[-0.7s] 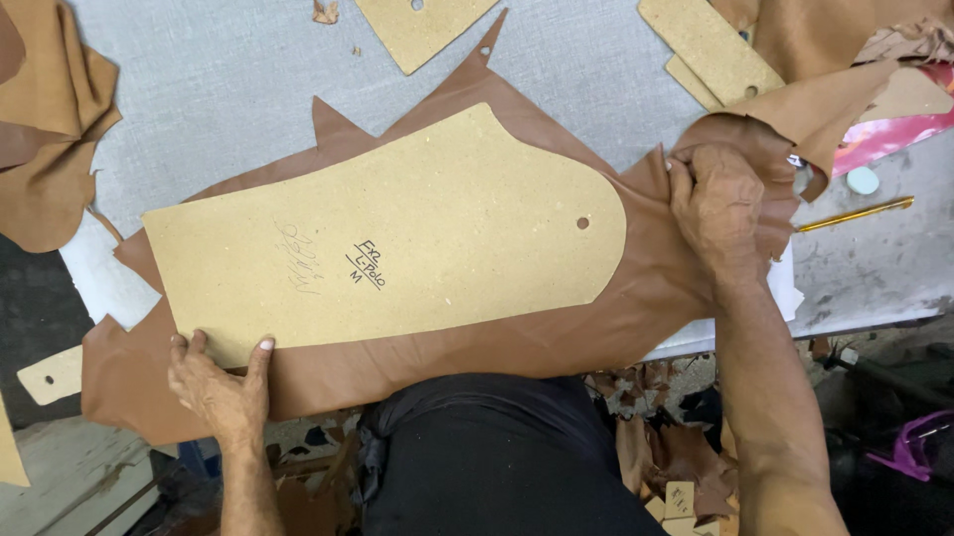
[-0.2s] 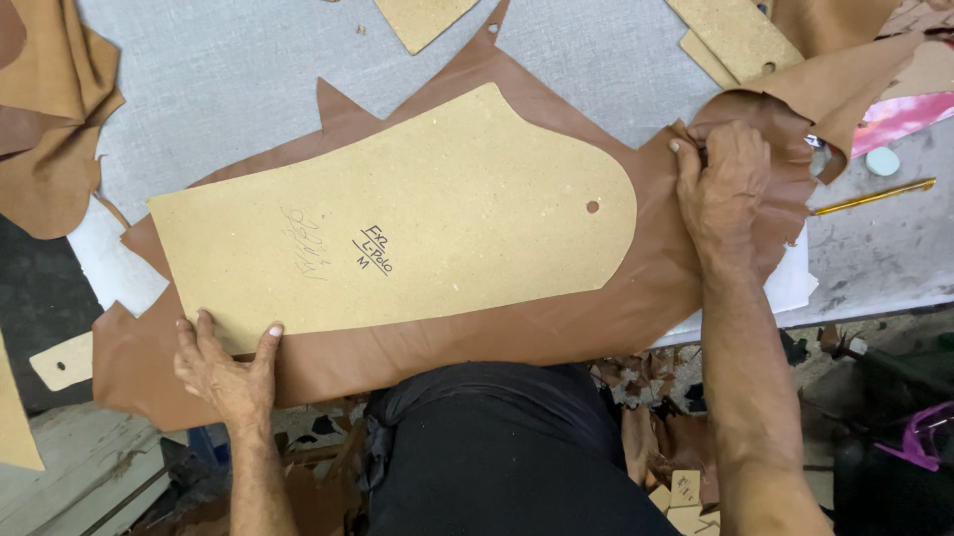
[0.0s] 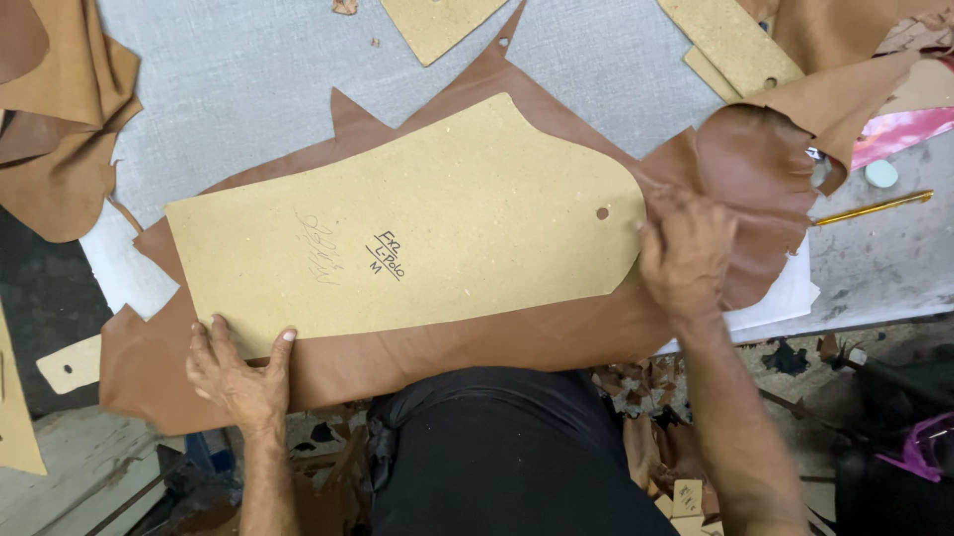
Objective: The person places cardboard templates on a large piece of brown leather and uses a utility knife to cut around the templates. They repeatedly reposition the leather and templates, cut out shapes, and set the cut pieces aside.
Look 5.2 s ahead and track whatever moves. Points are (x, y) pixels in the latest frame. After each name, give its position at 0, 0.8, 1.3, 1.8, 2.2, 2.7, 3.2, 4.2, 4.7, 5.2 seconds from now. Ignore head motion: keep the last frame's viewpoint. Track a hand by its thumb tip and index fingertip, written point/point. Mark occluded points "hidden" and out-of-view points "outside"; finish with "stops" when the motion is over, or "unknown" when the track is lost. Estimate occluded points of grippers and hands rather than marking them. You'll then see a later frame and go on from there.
large sleeve-shaped cardboard template: (411, 235) (461, 195) (440, 205) (421, 223) (405, 229) (404, 225) (431, 223) (431, 223) (439, 227) (424, 230)
slim metal utility knife: (814, 153) (814, 153) (814, 153) (814, 153) (814, 153) (808, 147) (756, 172) (651, 222) (666, 253) (657, 259)
left hand: (297, 335)/(217, 321) (297, 338)/(241, 312) (297, 336)/(242, 310) (287, 344)/(232, 318) (273, 353)/(223, 331) (277, 343)/(230, 264) (307, 287)/(250, 230) (331, 275)/(259, 210) (333, 281)/(261, 219) (326, 279)/(257, 217)
right hand: (643, 214)/(664, 188) (652, 232)/(668, 202) (629, 223)/(662, 186) (611, 234)/(638, 196) (600, 238)/(629, 199) (827, 162)/(821, 142) unknown

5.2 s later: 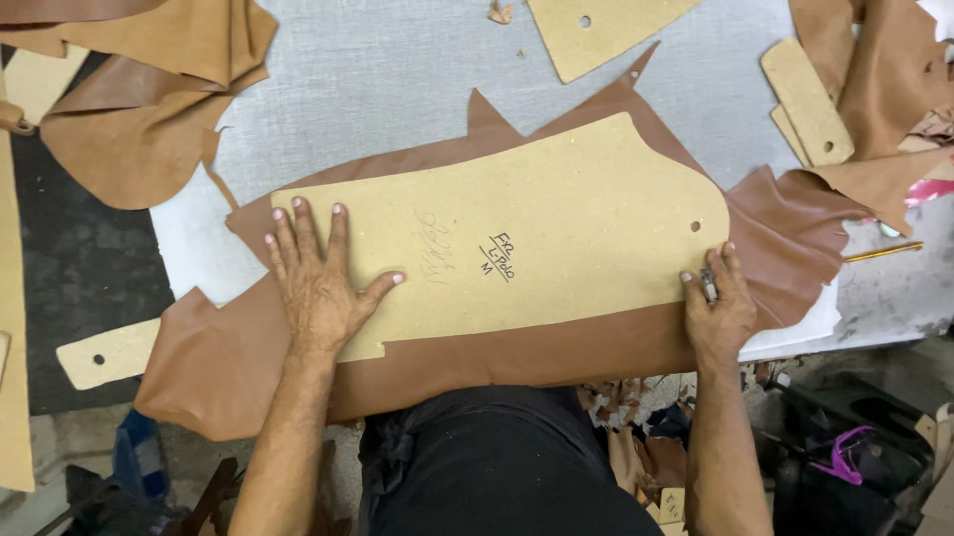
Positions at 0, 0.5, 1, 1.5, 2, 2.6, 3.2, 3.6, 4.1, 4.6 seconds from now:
slim metal utility knife: (708, 284) (706, 285) (594, 169) (346, 255) (338, 246) (321, 173) (550, 151) (695, 115) (650, 159) (723, 125)
left hand: (405, 278)/(336, 207) (407, 274)/(339, 207) (420, 250)/(352, 194) (416, 232)/(383, 184) (448, 246)/(431, 211) (445, 255)/(359, 200) (431, 271)/(312, 202) (445, 250)/(397, 184) (634, 237)/(611, 146) (633, 228)/(606, 145)
right hand: (687, 274)/(713, 250) (692, 277)/(714, 256) (607, 183)/(595, 164) (345, 223)/(351, 181) (354, 260)/(331, 240) (349, 173)/(324, 166) (556, 165)/(523, 145) (691, 129)/(682, 116) (659, 172)/(645, 154) (734, 130)/(705, 119)

